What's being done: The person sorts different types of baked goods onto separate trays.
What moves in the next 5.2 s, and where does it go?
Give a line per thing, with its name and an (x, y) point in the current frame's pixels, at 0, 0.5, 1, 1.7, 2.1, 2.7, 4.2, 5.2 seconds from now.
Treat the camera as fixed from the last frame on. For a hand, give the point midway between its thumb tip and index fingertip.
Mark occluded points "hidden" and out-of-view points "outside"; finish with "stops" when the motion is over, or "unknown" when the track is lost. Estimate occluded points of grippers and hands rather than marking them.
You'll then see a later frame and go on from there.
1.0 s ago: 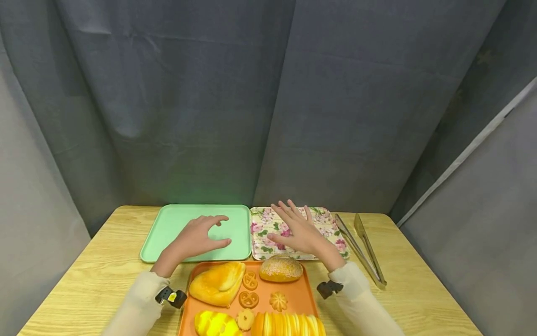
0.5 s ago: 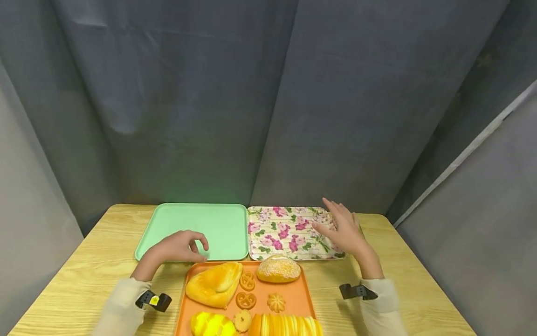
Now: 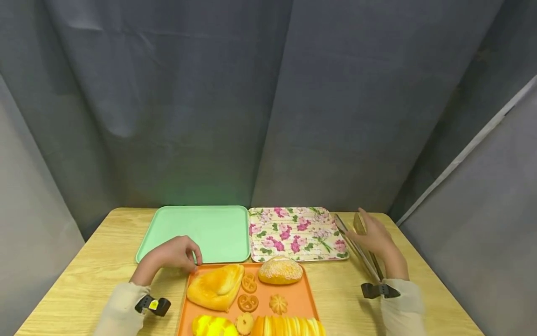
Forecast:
metal tongs: (362, 248) (362, 251) (361, 252) (358, 217) (347, 195) (312, 243) (309, 255) (336, 214)
oval sesame bun: (280, 272) (280, 272) (280, 272) (280, 272) (280, 272) (280, 272) (278, 262) (306, 200)
right hand: (358, 219) (365, 235) (366, 247) (372, 221) (361, 200) (327, 235) (321, 246) (346, 208)

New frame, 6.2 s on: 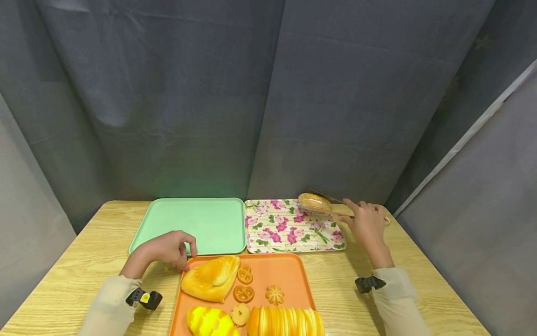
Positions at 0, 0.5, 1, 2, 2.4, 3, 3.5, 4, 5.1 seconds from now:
metal tongs: (339, 208) (338, 211) (339, 212) (338, 211) (337, 208) (320, 194) (286, 208) (258, 246) (248, 261)
right hand: (346, 208) (346, 211) (346, 212) (344, 210) (344, 207) (334, 201) (306, 215) (277, 244) (267, 257)

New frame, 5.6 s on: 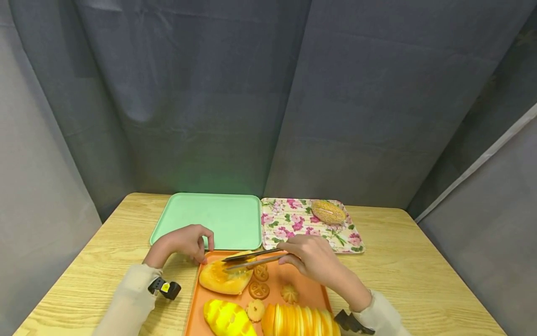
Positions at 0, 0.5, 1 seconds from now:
metal tongs: (264, 257) (267, 253) (286, 228)
triangular golden pastry: (227, 273) (227, 270) (243, 235)
right hand: (285, 253) (288, 249) (305, 227)

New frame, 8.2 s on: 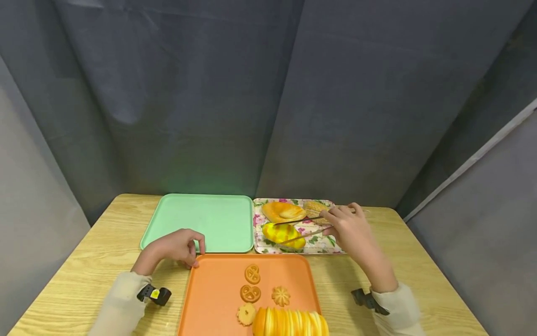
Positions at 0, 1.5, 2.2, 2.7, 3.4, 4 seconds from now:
metal tongs: (312, 227) (313, 226) (302, 218) (297, 264) (298, 292) (304, 277)
long ridged bread loaf: (290, 323) (290, 323) (290, 323) (290, 323) (290, 324) (289, 309)
right hand: (327, 223) (325, 223) (318, 220) (317, 260) (321, 285) (324, 266)

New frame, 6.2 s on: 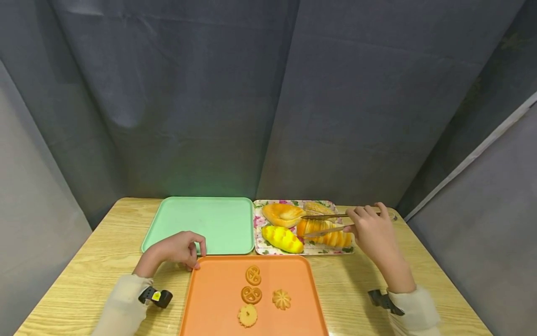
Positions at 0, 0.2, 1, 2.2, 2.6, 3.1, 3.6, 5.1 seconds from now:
metal tongs: (340, 222) (339, 222) (340, 224) (315, 222) (297, 242) (283, 259) (280, 262) (278, 231)
small pretzel-shaped cookie: (253, 275) (253, 275) (253, 275) (253, 275) (253, 275) (253, 275) (253, 275) (249, 233)
right hand: (352, 217) (352, 217) (352, 221) (331, 225) (312, 243) (302, 256) (298, 261) (293, 231)

